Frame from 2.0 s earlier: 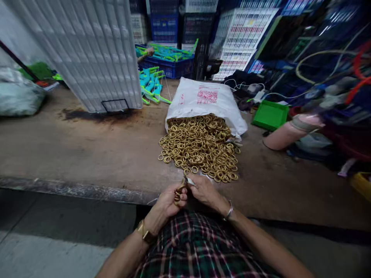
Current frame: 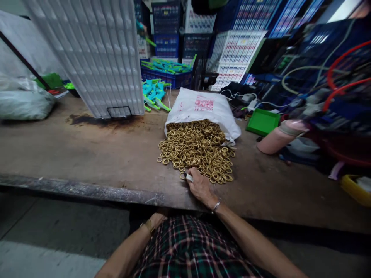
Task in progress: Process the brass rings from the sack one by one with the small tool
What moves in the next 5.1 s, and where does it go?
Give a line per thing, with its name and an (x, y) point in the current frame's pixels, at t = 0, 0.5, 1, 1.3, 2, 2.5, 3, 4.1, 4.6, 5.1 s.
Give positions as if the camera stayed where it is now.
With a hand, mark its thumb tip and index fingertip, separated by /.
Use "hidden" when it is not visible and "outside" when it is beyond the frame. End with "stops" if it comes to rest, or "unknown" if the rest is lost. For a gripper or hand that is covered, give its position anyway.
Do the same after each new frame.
small white-handled knife: (189, 178) (187, 180) (193, 175) (192, 183) (190, 180) (189, 181) (186, 190) (182, 176) (189, 175) (190, 177)
brass ring: hidden hidden (187, 179) (184, 186) (181, 186) (181, 187) (181, 188) (171, 194) (170, 193) hidden
brass ring: hidden hidden hidden (183, 174) (183, 174) (183, 174) (183, 174) hidden (183, 176) (181, 182)
right hand: (190, 179)/(187, 176) (192, 182)/(186, 179) (188, 174)/(186, 178) (185, 181)/(184, 186) (183, 180)/(185, 190) (182, 181)/(184, 188) (187, 192)/(184, 195) (182, 179)/(183, 174) (188, 178)/(185, 179) (183, 179)/(186, 187)

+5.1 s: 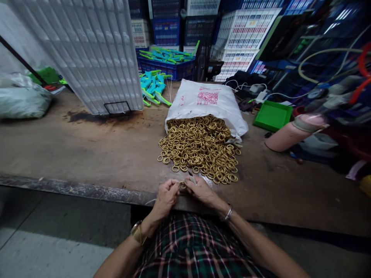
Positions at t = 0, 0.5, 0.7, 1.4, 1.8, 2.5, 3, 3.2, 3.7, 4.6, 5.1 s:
small white-handled knife: (192, 178) (190, 179) (191, 179) (184, 186) (181, 176) (178, 171) (180, 175) (181, 175) (180, 175) (177, 177) (166, 164)
bunch of brass rings: hidden hidden hidden hidden (170, 204) (163, 194) hidden hidden hidden hidden (157, 200)
left hand: (181, 183)/(181, 187) (183, 185)/(182, 191) (182, 185)/(181, 190) (178, 184)/(177, 189) (175, 186)/(176, 193) (165, 179)/(166, 184) (171, 179)/(172, 183) (172, 180)/(173, 185) (170, 180)/(171, 185) (170, 185)/(172, 194) (159, 183)/(162, 183)
right hand: (184, 180)/(188, 188) (184, 181)/(185, 187) (184, 180)/(185, 186) (188, 191)/(182, 190) (185, 180)/(181, 175) (181, 173)/(178, 169) (174, 176)/(175, 180) (174, 175)/(177, 183) (173, 176)/(175, 183) (180, 182)/(177, 180) (170, 165)/(168, 159)

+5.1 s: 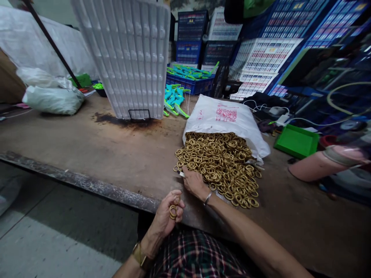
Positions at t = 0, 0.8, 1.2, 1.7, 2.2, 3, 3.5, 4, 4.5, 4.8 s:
small white-handled knife: (181, 175) (188, 188) (191, 186) (192, 187) (189, 191) (185, 180) (178, 176) (198, 184) (196, 186) (196, 187)
bunch of brass rings: (173, 212) hidden hidden (176, 208) (176, 208) (175, 207) (170, 203) (174, 202) (176, 198) (182, 205)
brass ring: hidden (181, 171) (181, 171) (181, 171) (181, 171) (181, 171) (184, 179) (187, 189) (187, 191) (188, 194)
left hand: (177, 194)/(179, 195) (179, 187)/(180, 190) (183, 191)/(182, 197) (182, 191)/(182, 197) (181, 190)/(181, 195) (180, 191)/(180, 197) (174, 190)/(174, 192) (179, 188)/(179, 188) (189, 193)/(186, 197) (187, 191)/(187, 197)
right hand: (186, 176)/(184, 170) (186, 189)/(184, 188) (184, 187)/(188, 194) (185, 187)/(186, 194) (189, 193)/(187, 197) (189, 184)/(186, 182) (184, 176)/(182, 175) (189, 186)/(192, 191) stops

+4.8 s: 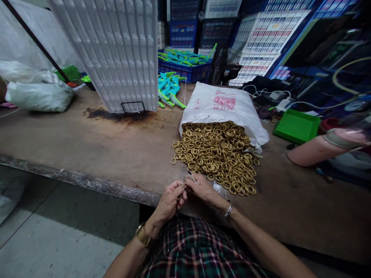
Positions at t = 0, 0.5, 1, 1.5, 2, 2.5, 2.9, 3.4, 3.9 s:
small white-handled knife: (193, 178) (187, 185) (185, 178) (170, 163) (175, 176) (181, 178) (190, 174) (179, 173) (194, 177)
bunch of brass rings: (179, 198) (175, 198) (171, 199) (167, 199) (168, 198) (167, 199) (169, 198) (169, 198) hidden
left hand: (185, 184)/(185, 189) (183, 183)/(182, 187) (182, 187)/(183, 194) (171, 186)/(173, 188) (172, 188)/(171, 188) (171, 185)/(170, 190) (172, 184)/(173, 187) (175, 188)/(173, 185) (184, 182)/(181, 177)
right hand: (185, 179)/(189, 186) (192, 190)/(187, 189) (190, 184)/(186, 182) (175, 166)/(173, 163) (180, 180)/(177, 172) (185, 181)/(183, 179) (192, 177)/(189, 175) (187, 173)/(183, 171) (188, 181)/(187, 185)

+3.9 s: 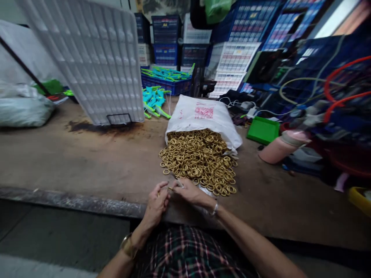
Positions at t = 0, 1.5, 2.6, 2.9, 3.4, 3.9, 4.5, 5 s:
small white-handled knife: (179, 183) (183, 199) (177, 190) (184, 187) (188, 189) (186, 189) (186, 188) (182, 198)
bunch of brass rings: hidden hidden (166, 208) (166, 207) (167, 200) stops
brass ring: (170, 188) (180, 199) hidden hidden hidden hidden hidden hidden
brass ring: hidden (181, 188) (182, 188) (182, 189) (180, 196) stops
left hand: (169, 189)/(167, 184) (182, 197)/(180, 204) (169, 196)/(171, 197) (169, 194)/(169, 197) (177, 193)/(177, 195) (179, 195)/(178, 199) (179, 197)/(178, 203) (179, 196)/(177, 202)
right hand: (173, 188)/(173, 192) (188, 203)/(181, 201) (184, 192)/(180, 188) (182, 190)/(182, 192) (179, 194)/(183, 198) (179, 190)/(182, 199) (180, 191)/(180, 198) (187, 205)/(180, 204)

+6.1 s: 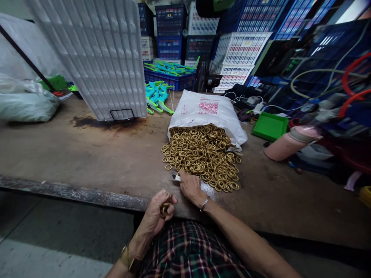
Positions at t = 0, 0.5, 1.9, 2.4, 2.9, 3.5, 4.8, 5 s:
small white-handled knife: (177, 178) (191, 180) (188, 182) (182, 191) (194, 184) (193, 182) (187, 182) (186, 182)
bunch of brass rings: (165, 208) (162, 204) (173, 204) (174, 206) (175, 208) (170, 202) (172, 199) (175, 203)
brass ring: hidden (186, 182) (178, 189) (177, 192) (182, 193) hidden hidden hidden
left hand: (168, 192)/(170, 199) (164, 188)/(165, 194) (178, 189)/(178, 195) (178, 189)/(177, 196) (179, 193)/(179, 201) (174, 191)/(172, 193) (179, 190)/(180, 192) (178, 189)/(179, 193)
right hand: (183, 179)/(181, 177) (186, 181)/(186, 184) (181, 183)/(182, 189) (186, 196)/(180, 193) (196, 187)/(193, 184) (194, 184)/(193, 182) (179, 189)/(181, 190) (179, 184)/(181, 192)

